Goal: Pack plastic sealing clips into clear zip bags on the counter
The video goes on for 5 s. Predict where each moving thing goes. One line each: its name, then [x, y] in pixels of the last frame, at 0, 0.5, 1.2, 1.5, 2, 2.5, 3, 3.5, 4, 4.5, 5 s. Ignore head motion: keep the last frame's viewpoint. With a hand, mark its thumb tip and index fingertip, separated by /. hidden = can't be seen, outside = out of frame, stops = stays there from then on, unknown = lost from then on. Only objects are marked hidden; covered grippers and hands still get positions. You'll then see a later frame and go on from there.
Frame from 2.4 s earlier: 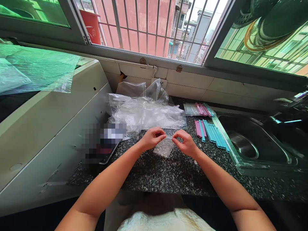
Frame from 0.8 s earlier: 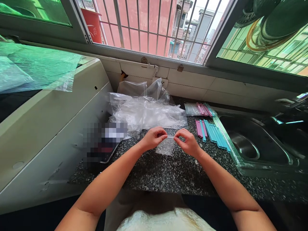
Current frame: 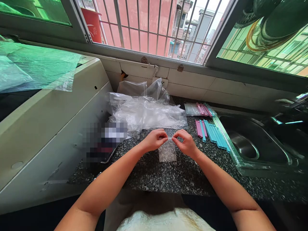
small clear zip bag: [167, 150] [167, 145] [167, 146] [167, 145] [169, 144] [168, 147] [168, 147] [168, 147] [165, 142] [165, 142] [163, 139]
left hand: [167, 139]/[167, 142] [166, 134]/[165, 137] [166, 135]/[166, 137] [166, 135]/[165, 137] [167, 134]/[167, 137] [167, 136]/[167, 137] [167, 135]/[165, 138] [167, 135]/[165, 138] [164, 130]/[162, 133] [163, 129]/[161, 132] [160, 127]/[159, 129]

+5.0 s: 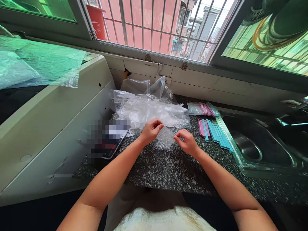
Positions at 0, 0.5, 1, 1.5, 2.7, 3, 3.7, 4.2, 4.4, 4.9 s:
small clear zip bag: [166, 137] [166, 138] [168, 140] [167, 140] [170, 143] [174, 142] [173, 144] [168, 142] stops
left hand: [163, 125]/[162, 127] [165, 126]/[163, 129] [165, 127]/[164, 130] [166, 128]/[164, 131] [169, 130]/[168, 133] [169, 132]/[168, 132] [169, 135]/[168, 138] [168, 133]/[167, 135] [168, 132]/[167, 135] [169, 135]/[167, 137]

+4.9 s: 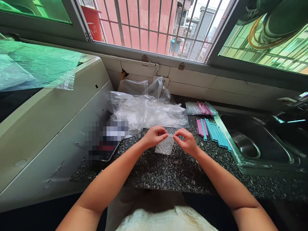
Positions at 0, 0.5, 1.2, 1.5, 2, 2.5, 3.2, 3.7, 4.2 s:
small clear zip bag: [165, 144] [166, 141] [167, 140] [168, 143] [167, 142] [166, 143] [168, 143] [166, 136] [164, 136]
right hand: [174, 136]/[175, 140] [176, 134]/[178, 138] [176, 134]/[178, 135] [175, 134]/[177, 138] [175, 134]/[177, 138] [174, 136]/[176, 138] [174, 135]/[175, 138] [200, 125]/[201, 125] [195, 128]/[199, 125]

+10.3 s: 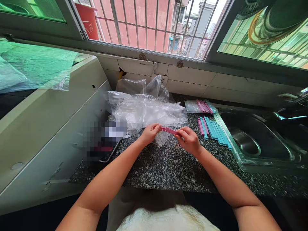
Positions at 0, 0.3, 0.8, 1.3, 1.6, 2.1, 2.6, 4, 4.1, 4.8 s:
small clear zip bag: [161, 137] [161, 137] [161, 136] [160, 136] [160, 135] [159, 134] [159, 133] stops
pink sealing clip: [168, 130] [169, 130] [170, 130] [171, 130] [173, 130] [178, 129] [179, 128] [178, 126] [177, 126] [179, 128]
left hand: [163, 125]/[160, 132] [162, 125]/[160, 132] [161, 124]/[159, 131] [160, 123]/[158, 130] [160, 122]/[157, 129] [158, 121]/[156, 128] [158, 118]/[155, 126] [154, 117]/[152, 125] [154, 117]/[152, 125] [156, 119]/[154, 126]
right hand: [177, 135]/[174, 133] [177, 134]/[176, 132] [179, 134]/[178, 132] [181, 133]/[180, 131] [182, 132]/[181, 130] [184, 131]/[184, 130] [185, 130]/[185, 128] [185, 129]/[185, 128] [185, 129]/[185, 128] [183, 131]/[184, 128]

